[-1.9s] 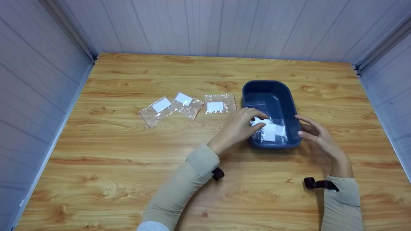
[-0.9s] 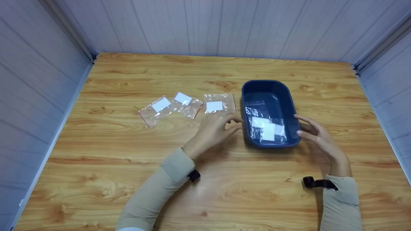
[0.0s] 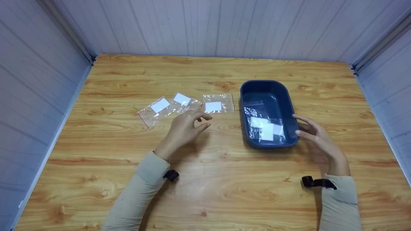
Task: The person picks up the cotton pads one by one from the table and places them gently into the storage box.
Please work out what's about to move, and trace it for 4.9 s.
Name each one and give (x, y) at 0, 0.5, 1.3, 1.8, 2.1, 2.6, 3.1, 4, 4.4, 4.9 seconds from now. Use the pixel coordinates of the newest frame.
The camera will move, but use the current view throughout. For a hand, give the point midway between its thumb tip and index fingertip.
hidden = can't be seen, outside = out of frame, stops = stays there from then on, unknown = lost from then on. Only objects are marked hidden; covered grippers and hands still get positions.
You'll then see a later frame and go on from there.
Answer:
left hand: (209, 121) (193, 117) (170, 113) (161, 112) (156, 112) (152, 115) (152, 118) (150, 117) stops

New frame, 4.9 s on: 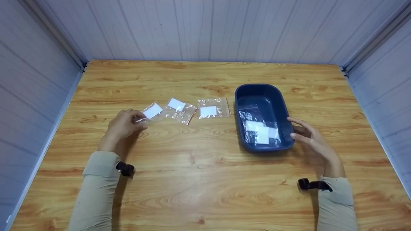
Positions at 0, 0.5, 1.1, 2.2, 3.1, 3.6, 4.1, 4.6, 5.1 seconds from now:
cotton pad in clear zip bag: (150, 114) (147, 115) (150, 115) (162, 117) (184, 121) (199, 121) (212, 119) (224, 116) (242, 112)
left hand: (144, 121) (142, 120) (142, 117) (155, 114) (180, 118) (192, 118) (204, 116) (214, 113) (230, 110)

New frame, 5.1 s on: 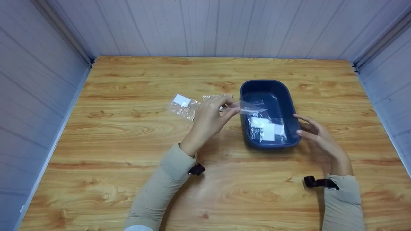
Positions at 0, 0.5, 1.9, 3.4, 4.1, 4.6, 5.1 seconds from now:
cotton pad in clear zip bag: (247, 108) (258, 109) (268, 100) (260, 115) stops
left hand: (235, 106) (247, 107) (260, 99) (264, 102) (248, 102) (230, 104) (205, 102)

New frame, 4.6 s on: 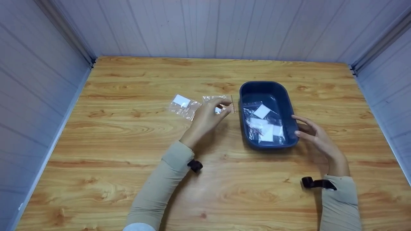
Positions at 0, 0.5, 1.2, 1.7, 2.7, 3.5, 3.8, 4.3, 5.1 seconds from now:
left hand: (230, 104) (205, 102) (193, 106) (191, 109) (192, 111) (193, 111) (192, 112) (191, 112) (194, 110)

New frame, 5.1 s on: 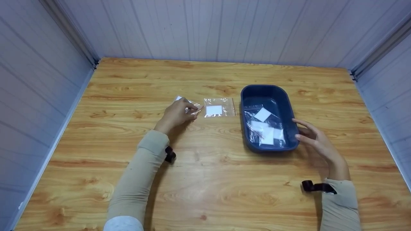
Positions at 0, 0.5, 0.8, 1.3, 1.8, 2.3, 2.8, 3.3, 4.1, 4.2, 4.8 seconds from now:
cotton pad in clear zip bag: (190, 107) (189, 105) (188, 102) (189, 100) (194, 99) (202, 100) (212, 97) (223, 96) (241, 92) (244, 92) (255, 96)
left hand: (195, 112) (193, 109) (192, 105) (190, 101) (192, 98) (197, 97) (205, 96) (214, 94) (230, 93) (232, 93) (244, 98)

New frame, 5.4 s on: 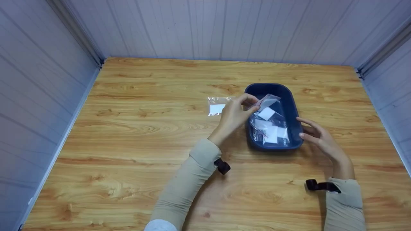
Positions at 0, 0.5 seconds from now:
left hand: (256, 104) (262, 111)

